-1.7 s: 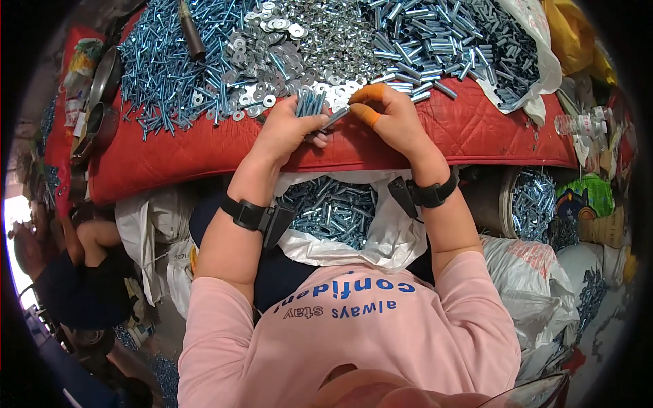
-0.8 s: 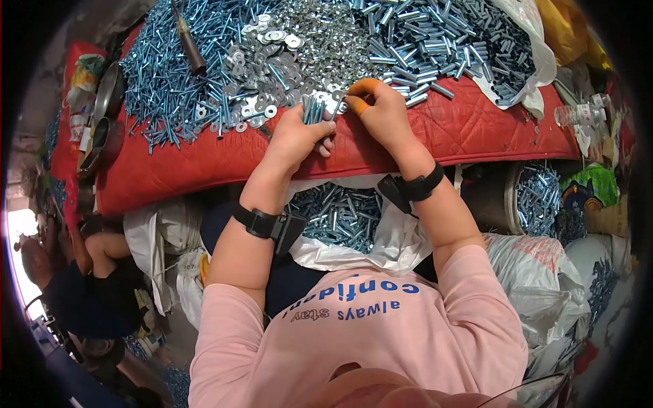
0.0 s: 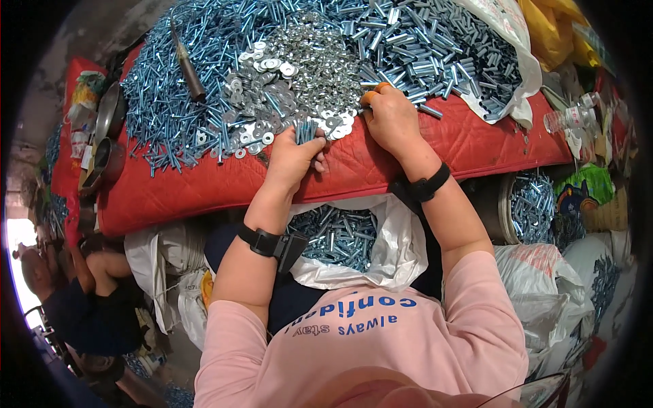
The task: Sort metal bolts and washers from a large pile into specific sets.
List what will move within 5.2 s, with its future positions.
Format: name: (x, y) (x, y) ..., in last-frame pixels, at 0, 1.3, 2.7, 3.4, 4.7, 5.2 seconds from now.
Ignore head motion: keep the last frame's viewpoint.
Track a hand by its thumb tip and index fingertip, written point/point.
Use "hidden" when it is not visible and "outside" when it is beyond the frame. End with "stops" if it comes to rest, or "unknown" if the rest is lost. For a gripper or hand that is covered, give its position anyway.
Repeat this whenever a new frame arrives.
bunch of blue bolts: (305, 132) (306, 129) (313, 136) (323, 151) (317, 137) (314, 137)
metal sleeve anchor: hidden (329, 133) (338, 145) (348, 173) hidden hidden
left hand: (324, 139)/(320, 133) (323, 134)/(322, 131) (333, 147)/(330, 141) (335, 168)/(332, 164) (340, 147)/(335, 140) (336, 143)/(332, 140)
right hand: (371, 109)/(369, 100) (357, 115)/(357, 106) (358, 127)/(359, 123) (353, 136)/(354, 134) (352, 130)/(351, 122) (354, 143)/(354, 136)

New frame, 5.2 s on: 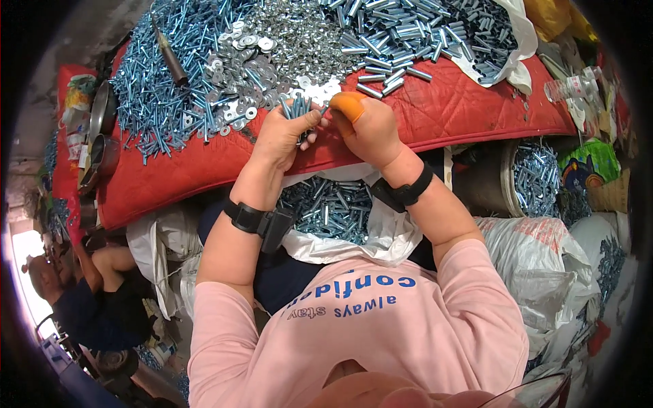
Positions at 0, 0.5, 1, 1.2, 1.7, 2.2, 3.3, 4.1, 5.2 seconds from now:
bunch of blue bolts: (296, 108) (291, 104) (303, 105) (302, 107) (290, 101) (296, 103) (297, 103) (306, 117) (291, 103)
metal sleeve anchor: (371, 78) (360, 79) (338, 105) (328, 106) (318, 99) (325, 107) (326, 110) (336, 145) hidden
left hand: (319, 111)/(316, 109) (312, 108)/(312, 105) (323, 109)/(320, 108) (324, 109)/(323, 109) (313, 102)/(312, 102) (318, 108)/(318, 109) (318, 112)/(319, 110) (326, 121)/(334, 128) (317, 104)/(320, 104)
right hand: (337, 110)/(336, 103) (369, 91)/(369, 83) (353, 101)/(344, 91) (336, 105)/(329, 95) (341, 88)/(338, 78) (340, 98)/(335, 87) (344, 97)/(343, 91) (334, 93)/(337, 84) (368, 79)/(365, 70)

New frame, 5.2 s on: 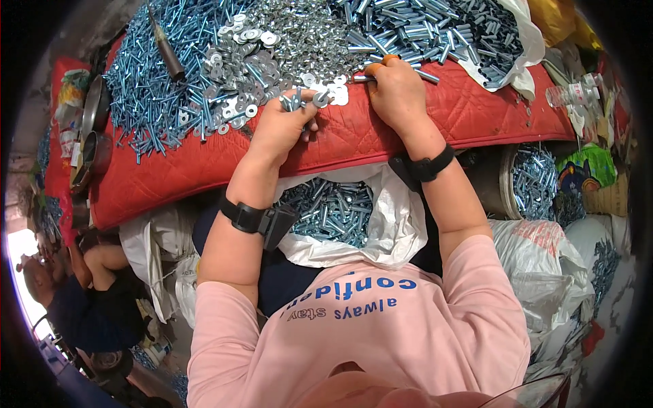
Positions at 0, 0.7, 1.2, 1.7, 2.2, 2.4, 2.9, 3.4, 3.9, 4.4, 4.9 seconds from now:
bunch of blue bolts: (293, 102) (300, 103) (284, 96) (287, 98) (293, 99) (295, 100) (299, 101) (296, 102) (296, 103) (299, 106) (312, 108)
metal sleeve anchor: (363, 79) (331, 104) (316, 88) (318, 92) (325, 100) (327, 103) (329, 109) (328, 109) (328, 111) (330, 113) hidden
left hand: (321, 103)/(323, 103) (323, 101)/(326, 108) (310, 98)/(313, 107) (312, 100)/(315, 110) (318, 105)/(319, 116) (320, 108)/(321, 117) (321, 112)/(323, 121) (320, 112)/(324, 121) (321, 113)/(324, 122) (322, 117)/(325, 126) (328, 120)/(325, 130)
right hand: (373, 78)/(370, 69) (340, 101)/(331, 92) (332, 83)/(333, 74) (338, 77)/(333, 67) (339, 88)/(328, 79) (342, 93)/(333, 81) (344, 98)/(337, 83) (342, 95)/(338, 83) (349, 89)/(351, 85) (344, 98)/(345, 97) (348, 92)/(350, 85)

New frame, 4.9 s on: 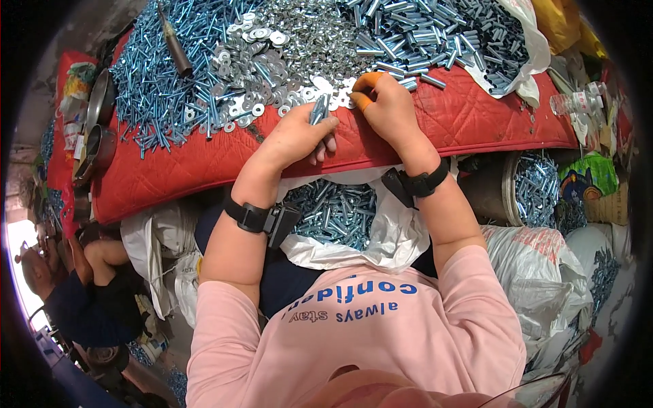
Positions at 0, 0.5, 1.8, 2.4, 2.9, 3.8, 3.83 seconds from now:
bunch of blue bolts: (319, 109) (320, 114) (302, 100) (309, 104) stops
metal sleeve anchor: hidden hidden (331, 93) (341, 108) stops
left hand: (336, 121)/(332, 131) (337, 122)/(338, 128) (324, 102)/(327, 113) (332, 111)/(334, 121) stops
right hand: (356, 95)/(358, 87) (366, 106)/(366, 95) (363, 81)/(359, 73) (359, 95)/(345, 90) (356, 97)/(354, 87) (360, 95)/(359, 88) (362, 92)/(360, 86)

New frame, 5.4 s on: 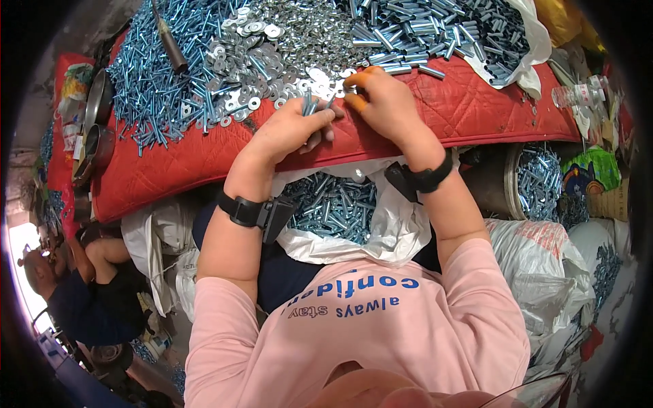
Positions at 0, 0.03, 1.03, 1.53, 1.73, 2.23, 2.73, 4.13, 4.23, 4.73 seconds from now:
bunch of blue bolts: (309, 105) (309, 104) (293, 96) (299, 92) (300, 91) (298, 95) (282, 90) hidden hidden hidden
metal sleeve anchor: hidden hidden (364, 43) (361, 67) (358, 74) (352, 85) hidden (343, 86) stops
silver washer: (352, 90) (350, 91) (320, 84) hidden hidden hidden hidden hidden hidden hidden
left hand: (335, 117)/(341, 124) (333, 114)/(340, 121) (323, 91)/(334, 89) (324, 96)/(322, 102) (326, 95)/(323, 100) (325, 96)/(324, 98) (309, 86)/(313, 90) (336, 104)/(337, 108) stops
right hand: (349, 93)/(352, 84) (349, 94)/(350, 85) (370, 54)/(367, 39) (360, 72)/(359, 59) (359, 78)/(355, 65) (366, 82)/(355, 74) (342, 76)/(338, 67) (359, 66)/(350, 60) (359, 66)/(350, 59) (363, 71)/(356, 63)

